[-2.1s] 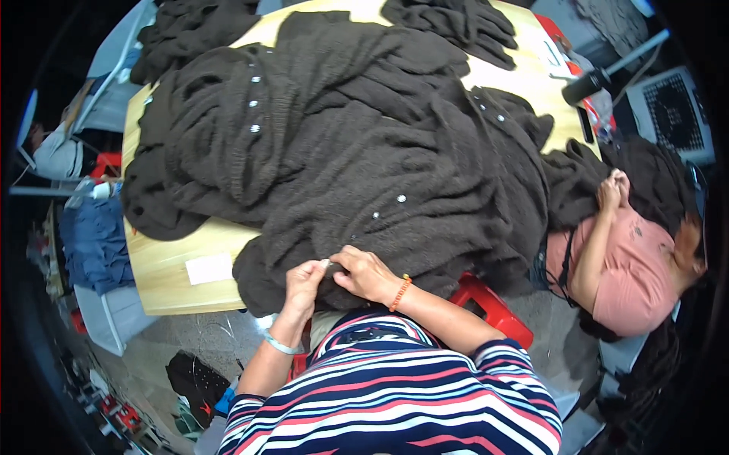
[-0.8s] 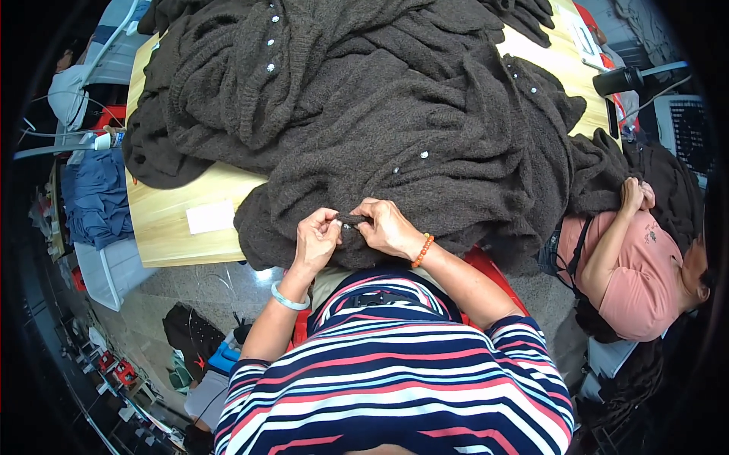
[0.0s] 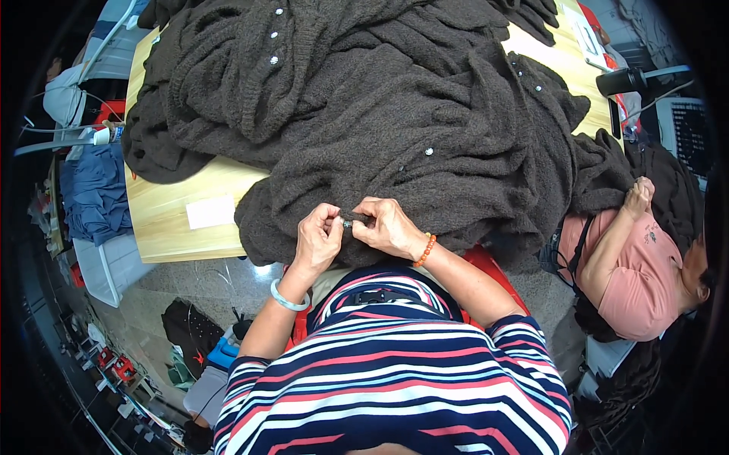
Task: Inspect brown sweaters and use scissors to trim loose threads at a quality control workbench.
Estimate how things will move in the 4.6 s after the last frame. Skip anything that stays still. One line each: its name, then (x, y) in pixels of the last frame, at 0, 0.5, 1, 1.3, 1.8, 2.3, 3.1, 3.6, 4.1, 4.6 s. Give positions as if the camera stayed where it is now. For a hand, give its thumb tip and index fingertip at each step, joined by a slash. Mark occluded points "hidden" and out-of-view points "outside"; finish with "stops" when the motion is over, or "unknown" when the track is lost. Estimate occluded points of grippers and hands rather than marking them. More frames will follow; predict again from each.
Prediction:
left hand: (339, 217)/(339, 216) (341, 228)/(336, 221) (343, 230)/(338, 227) (343, 228)/(338, 224) (318, 220)/(313, 214) (349, 226)/(348, 219) (352, 233)/(344, 230) (348, 214)/(354, 200) (367, 203)/(364, 201) (363, 208)/(364, 209)
right hand: (354, 225)/(355, 216) (352, 222)/(348, 220) (353, 220)/(351, 220) (353, 217)/(351, 219) (352, 229)/(357, 218) (366, 219)/(364, 212) (359, 227)/(360, 222) (366, 236)/(367, 227) (371, 234)/(371, 224) (374, 221)/(370, 203)

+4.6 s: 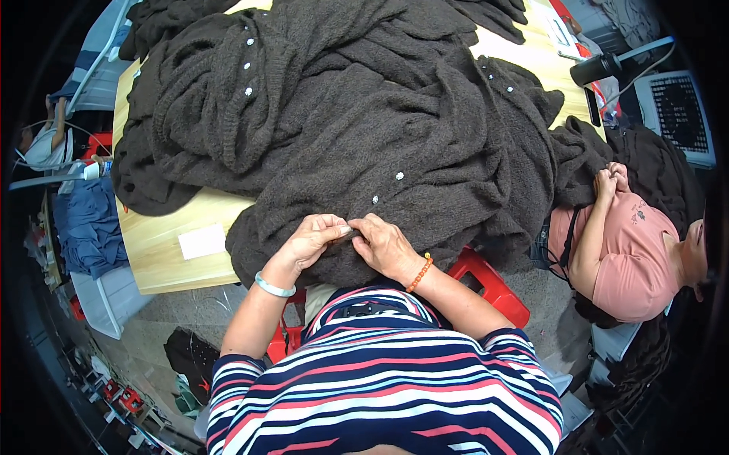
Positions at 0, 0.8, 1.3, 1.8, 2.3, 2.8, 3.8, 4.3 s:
left hand: (346, 228)/(347, 229) (343, 241)/(344, 234) (342, 240)/(344, 236) (342, 243)/(342, 240) (319, 240)/(321, 229) (363, 245)/(359, 242) (366, 209)/(364, 205) (371, 209)/(368, 209)
right hand: (357, 239)/(352, 223) (362, 243)/(356, 236) (367, 240)/(360, 235) (362, 244)/(358, 240) (377, 238)/(375, 231) (374, 243)/(373, 237) (375, 234)/(375, 225) (381, 234)/(380, 227)

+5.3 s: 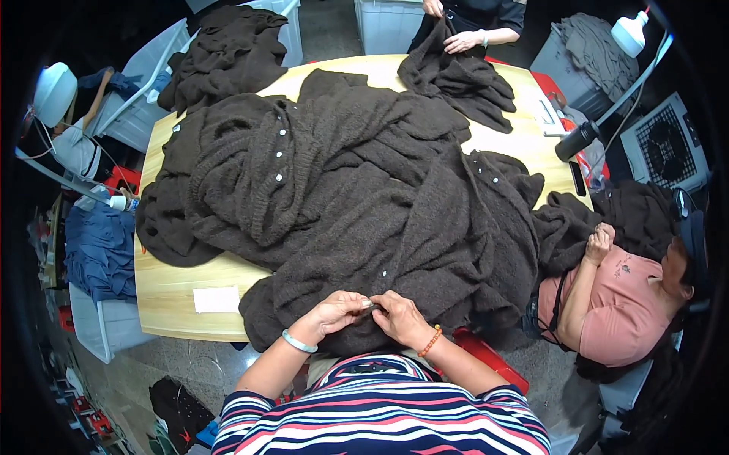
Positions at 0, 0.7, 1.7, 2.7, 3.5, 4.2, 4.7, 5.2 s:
dark brown buttoned sweater: (393, 242) (390, 256) (394, 262) (413, 269) (419, 274) (419, 263) (426, 257) (438, 262)
left hand: (366, 302)/(369, 304) (364, 312)/(367, 307) (365, 312)/(370, 307) (384, 320)/(388, 297) (376, 285)/(380, 284) (407, 308)/(409, 305) (412, 311)/(408, 310) (394, 303)/(394, 303)
right hand: (378, 312)/(376, 300) (382, 316)/(378, 309) (387, 314)/(381, 310) (394, 317)/(391, 311) (401, 316)/(398, 308) (412, 316)/(410, 310) (416, 321)/(414, 316) (404, 315)/(405, 308)

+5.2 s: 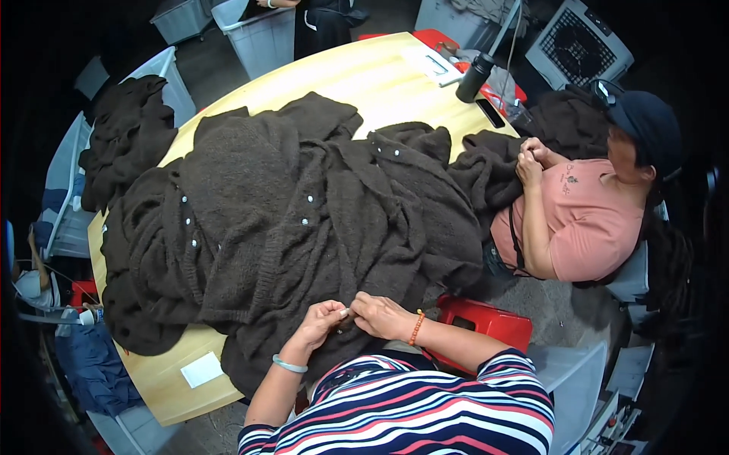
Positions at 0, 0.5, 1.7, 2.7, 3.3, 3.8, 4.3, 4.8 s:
dark brown buttoned sweater: (370, 256) (370, 259) (361, 268) (353, 280) (350, 281) (348, 284) (358, 299) (313, 257)
left hand: (346, 311)/(347, 311) (345, 313)/(347, 314) (348, 322)/(350, 317) (354, 330)/(354, 329) (349, 328)/(350, 325) (356, 346)/(345, 319) (377, 367)/(329, 312) (269, 246)/(271, 215)
right hand: (359, 319)/(357, 312) (358, 319)/(351, 310) (367, 321)/(359, 316) (373, 327)/(368, 326) (363, 325)/(361, 327) (354, 334)/(351, 325) (374, 339)/(354, 325) (327, 204)/(321, 190)

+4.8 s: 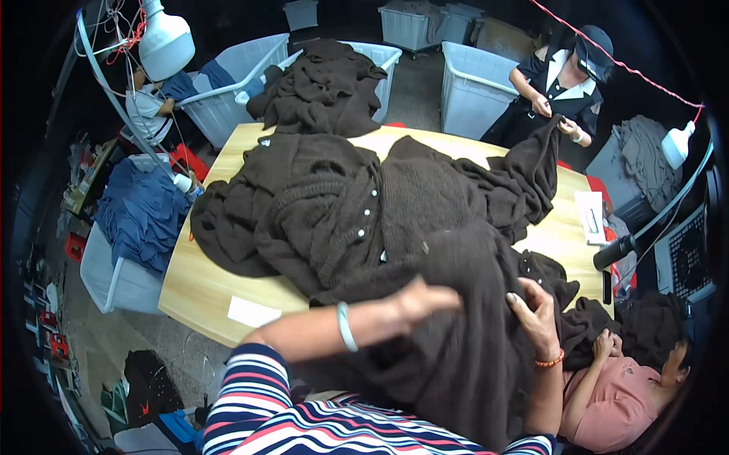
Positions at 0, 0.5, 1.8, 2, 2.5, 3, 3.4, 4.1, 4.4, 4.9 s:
dark brown buttoned sweater: (456, 318) (431, 212) stops
dark brown buttoned sweater: (339, 363) (339, 363) (529, 342) (591, 344) (495, 322) (509, 328) (512, 296) (472, 295) (456, 314) (438, 318)
left hand: (461, 296)/(470, 273) (318, 150)/(313, 140) (479, 305)/(490, 264) (460, 257)/(456, 177) (400, 383)/(414, 370) (389, 361)/(395, 353) (462, 307)/(460, 296) (362, 325)/(373, 313) (375, 354)/(375, 343) (362, 341)/(367, 341)
right hand: (511, 296)/(510, 283) (462, 335)/(462, 326) (591, 273)/(591, 250) (596, 236)/(610, 206) (417, 419)/(417, 375) (555, 338)/(560, 321) (521, 251)/(520, 222) (501, 328)/(492, 306) (516, 337)/(513, 322) (374, 346)/(373, 338)

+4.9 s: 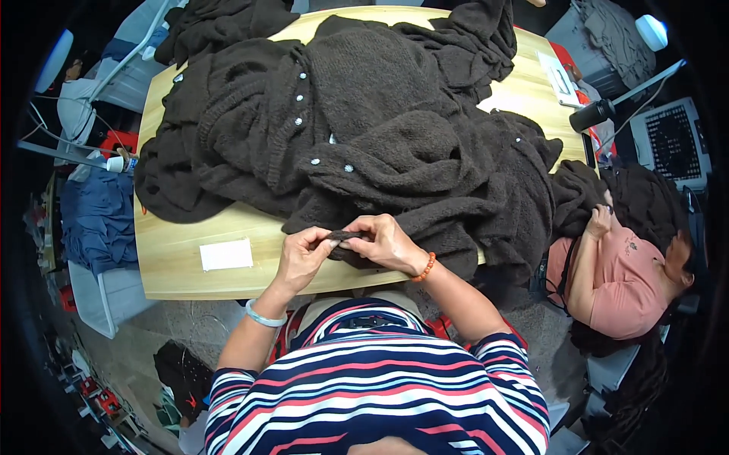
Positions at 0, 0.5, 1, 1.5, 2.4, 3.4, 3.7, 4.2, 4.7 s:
dark brown buttoned sweater: (404, 188) (395, 180) (399, 186) (404, 183) (419, 193) (426, 191) (419, 193) (415, 183) (406, 175)
left hand: (332, 240)/(337, 238) (312, 206)/(314, 209) (318, 176)/(322, 169) (330, 184)/(329, 184) (318, 218)/(321, 220) (315, 227)/(324, 220) (320, 219)/(324, 219) (327, 221)/(330, 220) (329, 213)/(333, 213)
right hand: (345, 241)/(343, 232) (334, 225)/(336, 225) (338, 234)/(338, 227) (338, 237)/(338, 229) (329, 238)/(331, 224) (327, 236)/(336, 229) (332, 238)/(335, 229) (347, 235)/(344, 224) (351, 231)/(345, 223)

